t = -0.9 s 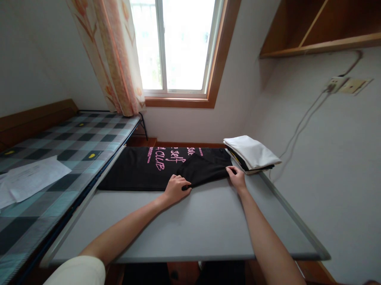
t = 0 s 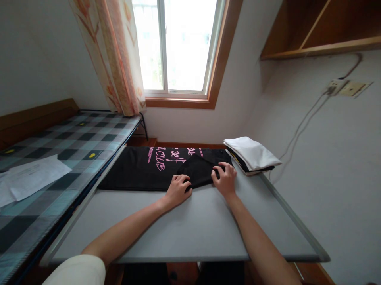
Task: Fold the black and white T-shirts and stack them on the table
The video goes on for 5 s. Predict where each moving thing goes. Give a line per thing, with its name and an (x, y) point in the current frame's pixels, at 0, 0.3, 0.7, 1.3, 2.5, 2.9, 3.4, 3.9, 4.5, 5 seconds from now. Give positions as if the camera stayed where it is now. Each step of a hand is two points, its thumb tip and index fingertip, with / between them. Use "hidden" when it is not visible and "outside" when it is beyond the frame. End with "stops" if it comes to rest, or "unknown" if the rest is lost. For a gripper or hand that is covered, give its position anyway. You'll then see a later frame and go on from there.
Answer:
black T-shirt with pink lettering: (169, 167) (169, 167) (169, 167) (170, 167) (169, 173) (171, 172) (172, 171) (172, 172) (174, 173) (175, 186)
left hand: (191, 189)/(193, 187) (192, 189)/(193, 187) (176, 188)/(182, 183) (102, 182)/(109, 179) (99, 177)/(100, 175) (106, 172)/(106, 170) (144, 173)/(145, 164) (147, 178)/(148, 167) (147, 180)/(149, 169) (144, 199)/(147, 183)
right hand: (214, 172)/(213, 168) (193, 181)/(192, 172) (218, 178)/(216, 171) (232, 176)/(225, 173) (236, 177)/(232, 175) (232, 176)/(233, 173) (208, 172)/(209, 166) (208, 175)/(210, 167) (209, 177)/(210, 168) (216, 194)/(217, 182)

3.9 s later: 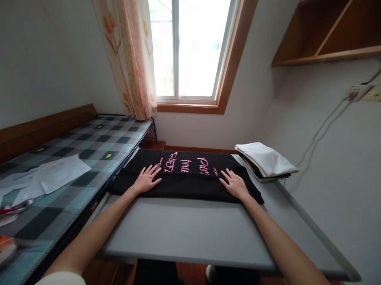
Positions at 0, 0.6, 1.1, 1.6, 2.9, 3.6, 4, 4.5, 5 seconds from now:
black T-shirt with pink lettering: (185, 175) (186, 176) (187, 189) stops
left hand: (161, 180)/(162, 168) (161, 182)/(162, 171) (158, 199)/(161, 184) (160, 170)/(158, 163) (162, 165)/(162, 159) (162, 165)/(161, 160) (170, 163)/(170, 160) (203, 160)/(201, 156) (201, 157)/(202, 154)
right hand: (220, 179)/(222, 171) (221, 181)/(222, 173) (229, 199)/(229, 187) (221, 172)/(222, 171) (212, 151)/(216, 153) (220, 169)/(220, 168) (235, 173)/(236, 170) (236, 161)/(233, 158) (235, 160)/(234, 158)

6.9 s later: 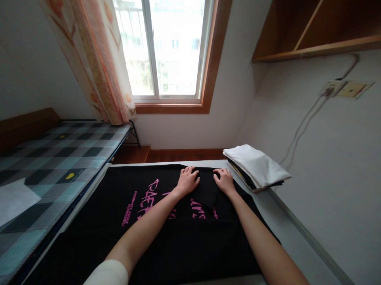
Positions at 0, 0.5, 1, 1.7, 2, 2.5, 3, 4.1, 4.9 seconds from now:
left hand: (199, 177)/(200, 172) (202, 181)/(204, 175) (202, 181)/(204, 175) (197, 176)/(199, 171) (197, 177)/(199, 171) (191, 172)/(189, 165) (192, 172)/(189, 165) (186, 169)/(185, 165) (186, 170)/(186, 167)
right hand: (215, 175)/(213, 173) (206, 177)/(204, 171) (207, 178)/(204, 171) (207, 177)/(204, 172) (207, 177)/(205, 171) (207, 177)/(205, 171) (207, 177)/(205, 171) (207, 177)/(205, 172) (218, 173)/(215, 172)

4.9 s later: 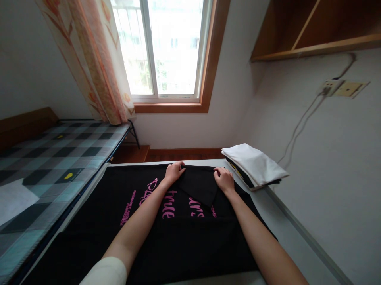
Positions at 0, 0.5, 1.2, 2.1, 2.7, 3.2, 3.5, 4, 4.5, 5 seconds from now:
black T-shirt with pink lettering: (168, 217) (168, 217) (168, 217) (168, 214) (165, 228) (168, 232) (166, 231) (164, 233) (167, 222) (165, 218)
left hand: (185, 169)/(185, 166) (184, 169)/(187, 168) (177, 165)/(177, 165) (115, 172)/(119, 170) (80, 217)/(86, 213) (71, 230)/(81, 223) (71, 241)/(81, 235) (118, 236)/(121, 217) (142, 237)/(145, 213) (140, 225)/(143, 208)
right hand: (216, 172)/(213, 171) (217, 173)/(215, 172) (220, 171)/(219, 167) (220, 171)/(219, 169) (243, 202)/(239, 201) (253, 210)/(245, 204) (250, 215)/(242, 209) (205, 207)/(203, 196) (186, 211)/(186, 197) (186, 205)/(190, 189)

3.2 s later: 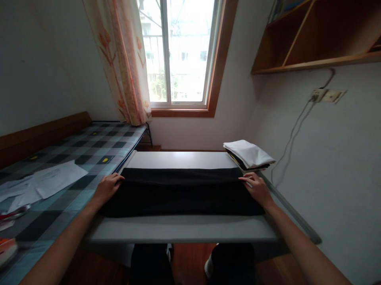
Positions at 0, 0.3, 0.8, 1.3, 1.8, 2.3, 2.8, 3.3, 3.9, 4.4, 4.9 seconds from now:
left hand: (121, 183)/(125, 181) (121, 190)/(125, 189) (150, 187)/(151, 179) (164, 193)/(165, 180) (162, 187)/(164, 178) (161, 187)/(163, 178) (158, 185)/(160, 179) (155, 183)/(157, 183) (154, 181)/(152, 175) (141, 179)/(136, 173) (136, 180)/(133, 177)
right hand: (243, 181)/(238, 179) (242, 188)/(237, 185) (208, 176)/(207, 172) (194, 181)/(194, 174) (194, 177)/(197, 169) (217, 173)/(222, 169) (239, 176)/(241, 180) (238, 176)/(240, 176) (207, 171)/(210, 167) (215, 172)/(219, 167) (222, 175)/(226, 169)

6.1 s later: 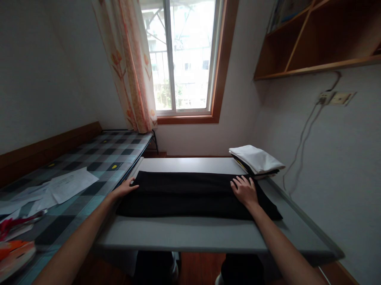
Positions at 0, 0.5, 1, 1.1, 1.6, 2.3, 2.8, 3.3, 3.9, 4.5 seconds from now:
black T-shirt with pink lettering: (193, 195) (179, 194) (182, 194) (187, 194) (190, 194) (191, 195) stops
left hand: (141, 185)/(137, 182) (120, 183)/(116, 184) (139, 171)/(137, 167) (153, 180)/(151, 174) (159, 181)/(154, 179) (173, 185)/(169, 176) (168, 183)/(170, 184) (175, 188)/(174, 180) stops
right hand: (232, 183)/(233, 180) (227, 190)/(227, 183) (227, 190)/(226, 184) (227, 190)/(227, 184) (227, 190)/(227, 184) (227, 190)/(227, 184) (227, 190)/(227, 184) (218, 190)/(218, 183) (215, 192)/(216, 185) (236, 187)/(245, 192)

